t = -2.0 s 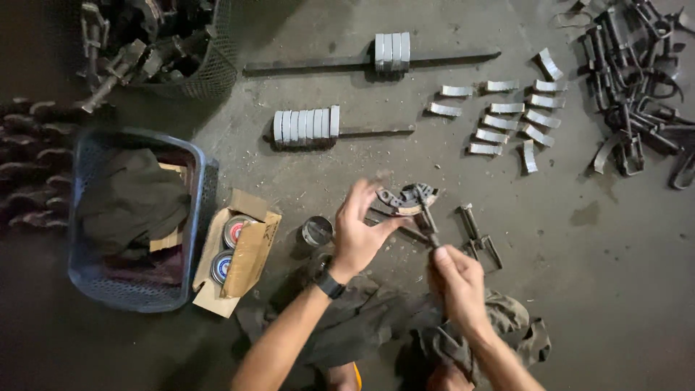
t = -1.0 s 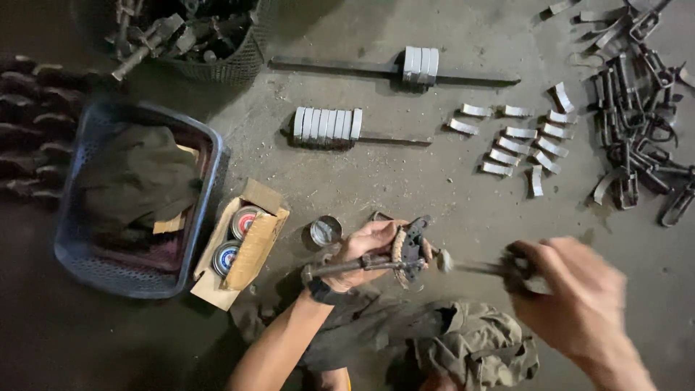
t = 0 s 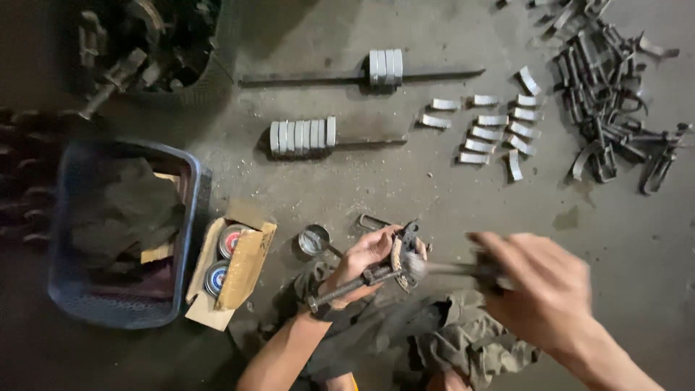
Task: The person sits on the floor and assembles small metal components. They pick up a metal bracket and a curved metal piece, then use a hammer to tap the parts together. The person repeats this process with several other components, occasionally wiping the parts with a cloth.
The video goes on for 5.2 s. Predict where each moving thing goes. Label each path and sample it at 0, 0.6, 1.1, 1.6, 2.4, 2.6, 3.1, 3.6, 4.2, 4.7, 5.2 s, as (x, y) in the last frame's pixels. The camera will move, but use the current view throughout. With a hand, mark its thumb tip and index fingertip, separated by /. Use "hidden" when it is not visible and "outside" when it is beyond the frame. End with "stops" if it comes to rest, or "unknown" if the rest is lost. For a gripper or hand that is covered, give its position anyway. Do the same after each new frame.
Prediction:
bolt clamp assembled with a curved brake shoe: (375, 275) (386, 274) (398, 253) (429, 218) (408, 222) (403, 218) (352, 191) (354, 219) (403, 262) (412, 277) (410, 236)
steel loop clamp with bright hex bolt: (478, 272) (552, 281) (475, 255) hidden hidden hidden (455, 266) stops
dark steel loop clamp with bolt: (377, 224) (377, 224) (377, 224) (377, 224) (377, 224) (377, 224) (377, 224) (381, 229) (482, 294) (438, 346) (447, 282)
left hand: (386, 236)/(412, 235) (389, 235)/(421, 236) (404, 227)/(401, 220) (410, 235)/(373, 167) (390, 228)/(390, 192) (384, 217)/(382, 180) (363, 202)/(351, 188) (359, 226)/(353, 212) (394, 262)/(387, 245) (404, 297)/(413, 279) (413, 242)/(408, 217)
right hand: (491, 273)/(485, 234) (522, 257)/(530, 240) (467, 265)/(480, 257) (444, 250)/(444, 238) (433, 247)/(436, 265) (427, 236)/(427, 244) (406, 234)/(416, 224) (376, 236)/(390, 222) (477, 328)/(423, 282) (437, 371)/(433, 349) (438, 302)/(429, 283)

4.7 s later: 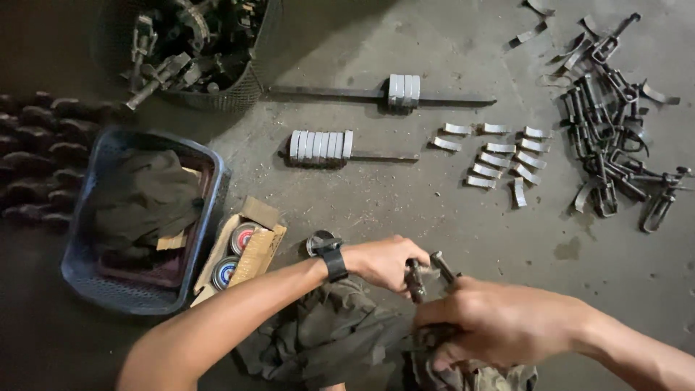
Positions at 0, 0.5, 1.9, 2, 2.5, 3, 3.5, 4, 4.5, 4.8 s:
bolt clamp assembled with a curved brake shoe: (416, 285) (416, 243) (405, 207) (403, 204) (406, 201) (397, 205) (394, 213) (379, 201) (377, 201) (300, 167)
dark steel loop clamp with bolt: (440, 339) (446, 280) (428, 237) (429, 237) (422, 264) (424, 247) (421, 255) (413, 220) (397, 218) (383, 217)
left hand: (407, 303)/(416, 286) (418, 248)/(415, 225) (387, 203)/(397, 157) (397, 219)/(390, 146) (405, 222)/(423, 212) (377, 211)/(379, 200) (372, 218)/(374, 207) (377, 217)/(378, 219) (361, 207)/(369, 221) (305, 186)/(302, 174)
right hand: (437, 366)/(434, 346) (441, 301)/(433, 284) (412, 233)/(419, 223) (413, 231)/(419, 223) (427, 243)/(406, 250) (408, 225)/(402, 232) (407, 229)/(403, 239) (404, 216)/(404, 215) (389, 220)/(404, 199) (381, 226)/(379, 198)

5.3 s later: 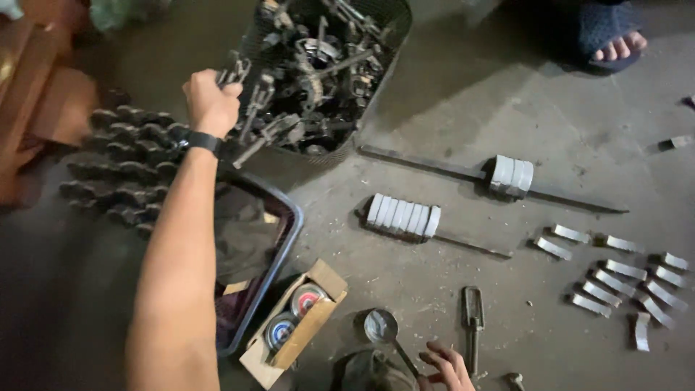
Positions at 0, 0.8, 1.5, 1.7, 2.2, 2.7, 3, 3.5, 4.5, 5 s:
dark steel loop clamp with hex bolt: hidden hidden outside outside (672, 390) (563, 339) (494, 304) (363, 242) (485, 295) (476, 317)
curved silver brake shoe: (432, 222) (432, 222) (432, 222) (432, 222) (432, 222) (432, 222) (432, 222) (432, 222) (431, 262) (455, 283)
left hand: (233, 86)/(220, 83) (568, 389)/(540, 369) (473, 379)/(479, 343) (478, 379)/(483, 343) outside (519, 367)/(526, 364) (453, 327)/(463, 321) (345, 278)/(350, 263) (444, 331)/(439, 290) (439, 313)/(454, 298)
right hand: (422, 371)/(426, 350) (531, 389)/(533, 376) outside outside outside/(681, 353) (575, 331)/(571, 301) (527, 317)/(521, 265) (414, 238)/(420, 234) (505, 336)/(495, 301) (466, 337)/(468, 323)

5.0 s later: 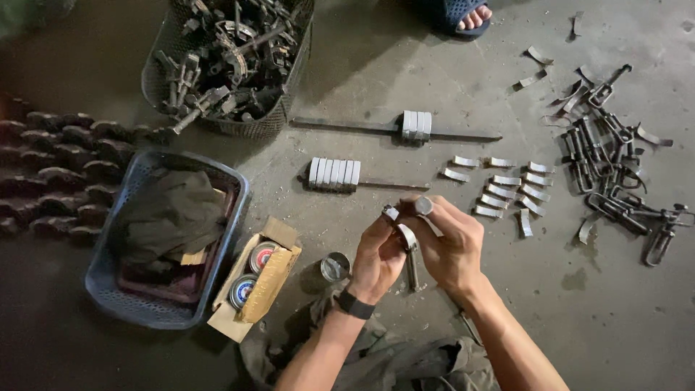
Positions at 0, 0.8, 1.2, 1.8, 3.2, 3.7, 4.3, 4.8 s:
dark steel loop clamp with hex bolt: (410, 210) (397, 224) (403, 226) (418, 217) (431, 214) (420, 213) (423, 212) (400, 211)
curved silver brake shoe: (400, 227) (373, 241) (376, 243) (401, 226) (418, 234) (393, 231) (385, 228) (357, 231)
curved brake lining strip: (489, 212) (489, 212) (481, 210) (424, 243) (423, 237) (407, 235) (415, 230) (395, 233)
left hand: (384, 222)/(395, 210) (372, 230)/(382, 216) (376, 228)/(388, 213) (378, 225)/(394, 212) (397, 220)/(410, 217) (386, 222)/(396, 211) (397, 223)/(412, 214) (388, 219)/(399, 206)
right hand: (404, 217)/(402, 202) (480, 208)/(486, 174) (474, 214)/(474, 206) (437, 263)/(446, 262) (422, 219)/(429, 192) (431, 218)/(440, 188) (452, 241)/(463, 233) (529, 263)/(536, 250)

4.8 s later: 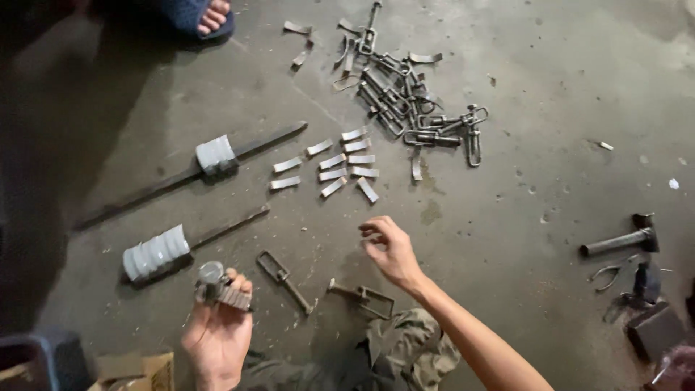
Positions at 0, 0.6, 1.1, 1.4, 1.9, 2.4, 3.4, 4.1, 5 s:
dark steel loop clamp with hex bolt: (212, 282) (211, 337) (214, 351) (226, 337) (215, 301) (192, 316) (199, 325) (185, 338) (233, 323)
curved silver brake shoe: (221, 295) (214, 331) (218, 343) (226, 328) (206, 317) (182, 339) (193, 337) (201, 327) (179, 338)
curved brake lining strip: (231, 298) (224, 332) (227, 345) (235, 331) (207, 324) (182, 349) (191, 350) (203, 337) (177, 342)
curved dark steel strip: hidden (426, 96) (382, 114) (399, 102) (336, 295) (244, 360) (204, 338) (210, 329) (190, 332)
left hand: (194, 306)/(212, 274) (197, 311)/(207, 313) (203, 337)/(220, 325) (204, 326)/(224, 311) (181, 329)/(195, 304) (158, 357)/(173, 327) (169, 344)/(183, 326) (185, 335)/(193, 311) (194, 342)/(192, 323)
right hand: (365, 242)/(363, 229) (429, 109)/(436, 89) (372, 115)/(388, 110) (403, 99)/(403, 99) (342, 300)/(337, 291) (255, 362)/(258, 343) (177, 358)/(178, 325) outside/(104, 349) (282, 311)/(276, 300)

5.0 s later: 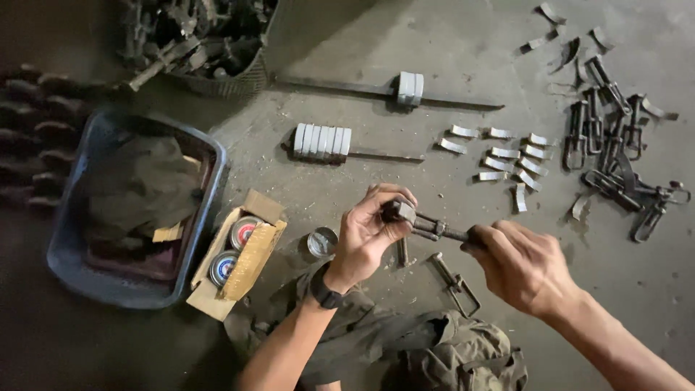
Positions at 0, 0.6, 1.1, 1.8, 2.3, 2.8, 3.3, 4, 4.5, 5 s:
steel loop clamp with bright hex bolt: (456, 285) (456, 285) (456, 285) (456, 285) (456, 285) (465, 282) (583, 313) (520, 313) (538, 318) (613, 369)
dark steel loop clamp with hex bolt: (434, 228) (449, 265) (446, 245) (449, 244) (343, 217) (357, 232) (380, 264) (394, 278) (394, 282) (399, 285)
curved silver brake shoe: (396, 211) (423, 248) (427, 217) (437, 217) (364, 187) (398, 221) (430, 260) (444, 272) stops
curved brake lining strip: (405, 212) (434, 252) (435, 221) (438, 232) (361, 197) (386, 225) (414, 263) (430, 275) stops
curved dark steel strip: (406, 212) (436, 253) (434, 224) (439, 235) (359, 199) (384, 227) (412, 264) (427, 275) stops
left hand: (409, 221)/(411, 206) (439, 266)/(435, 242) (416, 241)/(426, 202) (440, 244)/(435, 193) (342, 182)/(362, 178) (371, 200)/(401, 207) (406, 251)/(427, 247) (419, 251)/(443, 257) (421, 249)/(444, 254) (423, 255)/(444, 257)
right hand: (471, 247)/(474, 234) (466, 278)/(472, 304) (455, 263)/(455, 272) (467, 269)/(450, 289) (440, 229)/(442, 226) (464, 291)/(471, 283) (555, 267)/(567, 252) (508, 309)/(513, 269) (532, 308)/(538, 275) (558, 310)/(576, 296)

